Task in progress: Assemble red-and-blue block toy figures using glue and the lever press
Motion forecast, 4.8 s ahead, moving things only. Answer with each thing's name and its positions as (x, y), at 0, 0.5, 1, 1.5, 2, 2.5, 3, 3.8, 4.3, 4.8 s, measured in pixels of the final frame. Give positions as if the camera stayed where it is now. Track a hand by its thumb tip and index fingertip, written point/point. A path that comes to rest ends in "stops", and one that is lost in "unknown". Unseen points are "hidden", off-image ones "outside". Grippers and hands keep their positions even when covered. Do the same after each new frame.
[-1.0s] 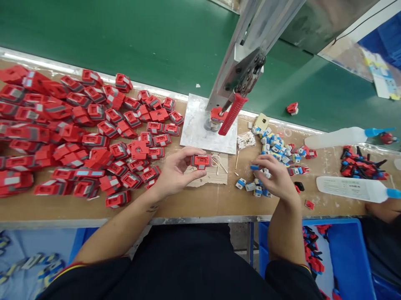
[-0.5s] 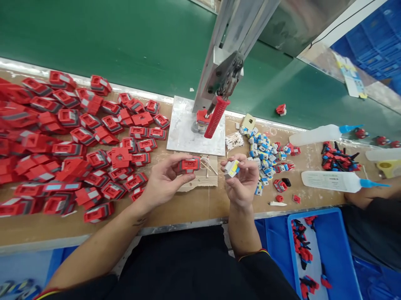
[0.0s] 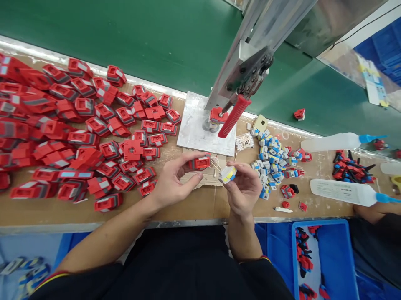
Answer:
red toy torso block: (200, 163) (205, 160) (207, 170) (216, 181) (216, 181) (212, 202) (206, 191) (175, 164) (171, 165) (171, 165)
white, blue and yellow toy block: (227, 174) (210, 169) (211, 184) (215, 199) (215, 198) (209, 215) (205, 200) (185, 184) (175, 176) (175, 176)
red press lever handle: (234, 117) (234, 117) (234, 117) (234, 117) (234, 117) (234, 117) (234, 117) (234, 117) (258, 129) hidden
left hand: (204, 174)/(207, 156) (205, 182)/(211, 156) (207, 196)/(212, 172) (209, 208)/(211, 171) (210, 207)/(210, 169) (218, 223)/(225, 202) (204, 203)/(209, 175) (178, 157)/(182, 136) (215, 121)/(218, 115) (215, 118)/(210, 114)
right hand: (224, 180)/(235, 168) (208, 173)/(213, 163) (213, 195)/(226, 170) (210, 211)/(223, 175) (214, 211)/(222, 174) (208, 201)/(208, 185) (205, 205)/(223, 174) (231, 181)/(233, 167) (239, 177)/(242, 142) unknown

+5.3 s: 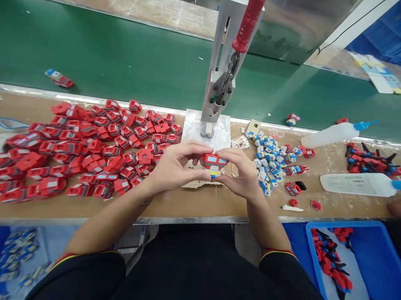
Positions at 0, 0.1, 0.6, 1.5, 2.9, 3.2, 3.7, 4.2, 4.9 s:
assembled red-and-blue toy figure: (214, 165) (216, 168) (218, 180) (233, 189) (217, 190) stops
left hand: (214, 179)/(215, 155) (215, 188)/(220, 155) (215, 196)/(221, 169) (240, 184)/(261, 180) (220, 210)/(221, 177) (221, 211)/(222, 174) (224, 212)/(223, 175) stops
right hand: (207, 179)/(210, 155) (208, 183)/(215, 158) (209, 190)/(214, 166) (228, 193)/(229, 176) (223, 211)/(223, 172) (224, 212)/(221, 171) (221, 208)/(221, 171) stops

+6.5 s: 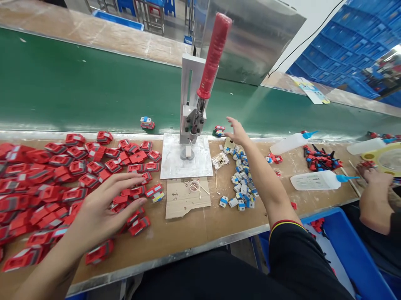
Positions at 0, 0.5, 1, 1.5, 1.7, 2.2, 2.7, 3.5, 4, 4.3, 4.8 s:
red toy torso block: (154, 191) (154, 191) (154, 191) (157, 189) (160, 190) (155, 167) (188, 146) stops
white, blue and yellow toy block: (158, 197) (158, 197) (158, 197) (160, 197) (162, 197) (156, 175) hidden hidden hidden hidden hidden
red press lever handle: (214, 57) (214, 57) (214, 57) (214, 57) (214, 57) (214, 57) (214, 65) (202, 158) (202, 155) (197, 161) (194, 148)
left hand: (138, 194)/(145, 183) (180, 135)/(183, 133) (172, 145)/(173, 146) (162, 189)/(157, 187) (163, 190)/(161, 190) (161, 170)/(162, 160) (189, 152)/(188, 141) (192, 151)/(192, 142) (192, 152)/(192, 141) (192, 153)/(194, 143) (192, 154)/(194, 144)
right hand: (224, 135)/(225, 120) (187, 144)/(192, 141) (185, 140)/(191, 141) (190, 128)/(197, 149) (199, 132)/(205, 155) (252, 126)/(243, 149) (199, 67)/(194, 48) (191, 157)/(188, 143) (209, 156)/(204, 141) (189, 169)/(191, 158) (181, 162)/(185, 156)

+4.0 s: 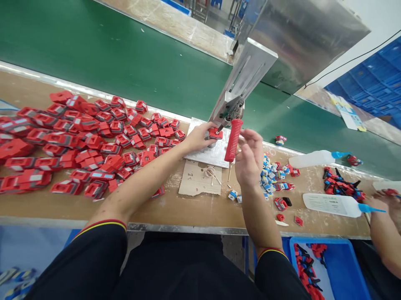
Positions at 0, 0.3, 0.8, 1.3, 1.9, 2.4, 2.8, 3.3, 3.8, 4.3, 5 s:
red press lever handle: (233, 140) (232, 142) (224, 133) stops
red toy torso block: hidden hidden hidden hidden hidden (185, 148) (196, 161) (204, 172) (205, 174) (203, 172) (198, 168)
cotton swab glue applicator: (229, 175) (229, 175) (229, 175) (218, 178) (214, 175) (213, 171) (217, 170) (220, 173) (215, 173) stops
left hand: (214, 140)/(217, 130) (215, 141)/(218, 131) (213, 142)/(218, 133) (168, 155)/(175, 146) (177, 145)/(180, 143) (188, 152)/(187, 141) (204, 167)/(197, 153) (210, 178)/(206, 168) (211, 181)/(209, 170) (210, 178)/(207, 168) (202, 172)/(201, 163)
right hand: (241, 142)/(237, 128) (224, 147)/(221, 141) (209, 143)/(210, 140) (218, 183)/(219, 179) (215, 175)/(213, 178) (214, 170)/(213, 172) (219, 167)/(221, 170) (229, 167)/(232, 172) (220, 169)/(224, 173) (221, 170)/(225, 173) (216, 171)/(216, 174)

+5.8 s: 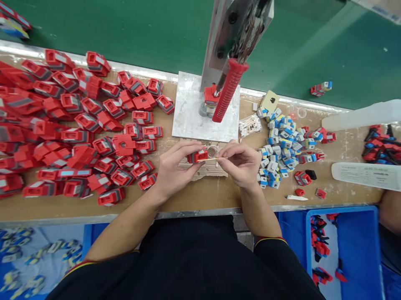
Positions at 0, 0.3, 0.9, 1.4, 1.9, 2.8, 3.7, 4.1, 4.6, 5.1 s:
red toy torso block: (197, 155) (197, 155) (196, 156) (195, 156) (195, 156) (194, 155) (189, 156) (192, 152) (194, 148) (194, 145)
white, blue and yellow toy block: hidden hidden hidden hidden hidden hidden hidden (249, 153) (214, 161) (217, 163)
cotton swab glue applicator: (212, 159) (214, 157) (221, 156) (215, 157) (217, 157) (217, 154) (240, 154) stops
left hand: (204, 158)/(206, 150) (204, 158)/(205, 150) (202, 157)/(204, 149) (202, 156)/(205, 149) (201, 156)/(204, 148) (203, 160)/(200, 145) (199, 162)/(195, 146) (201, 164)/(193, 143) (201, 166)/(194, 139) (203, 171)/(193, 136)
right hand: (217, 158)/(222, 161) (219, 156)/(224, 160) (226, 156)/(231, 160) (219, 157)/(224, 162) (223, 157)/(229, 162) (220, 155)/(220, 161) (274, 139)/(268, 140) (256, 152)/(247, 149) (218, 164)/(213, 168) (215, 164)/(217, 159)

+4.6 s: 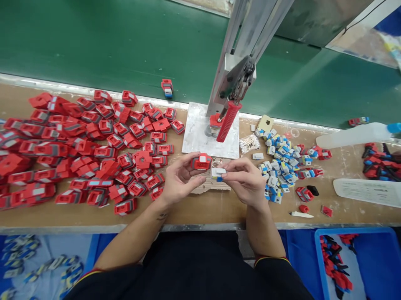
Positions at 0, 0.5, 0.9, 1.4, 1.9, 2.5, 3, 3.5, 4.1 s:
red toy torso block: (216, 122) (216, 122) (216, 122) (216, 122) (216, 122) (216, 122) (216, 118) (225, 140) (247, 149)
white, blue and yellow toy block: (214, 130) (214, 130) (214, 130) (214, 130) (214, 130) (214, 130) (216, 128) (223, 152) (258, 152)
red press lever handle: (228, 122) (228, 122) (228, 122) (228, 122) (228, 122) (246, 131) outside outside outside
red toy torso block: (201, 163) (201, 160) (206, 162) (203, 171) (166, 152) (186, 135) (197, 125) (199, 150) (185, 137)
white, blue and yellow toy block: (219, 173) (221, 175) (207, 175) (207, 185) (157, 157) hidden hidden (200, 163) (191, 149)
left hand: (208, 178)/(201, 155) (208, 183)/(201, 153) (208, 187)/(201, 161) (206, 193)/(204, 172) (160, 150)/(169, 145) (202, 142)/(210, 137) (203, 139)/(214, 130) (206, 170)/(212, 153) (197, 149)/(192, 132)
right hand: (222, 176)/(218, 179) (219, 176)/(220, 172) (208, 176)/(210, 173) (209, 186)/(204, 164) (222, 173)/(224, 149) (238, 183)/(221, 149) unknown

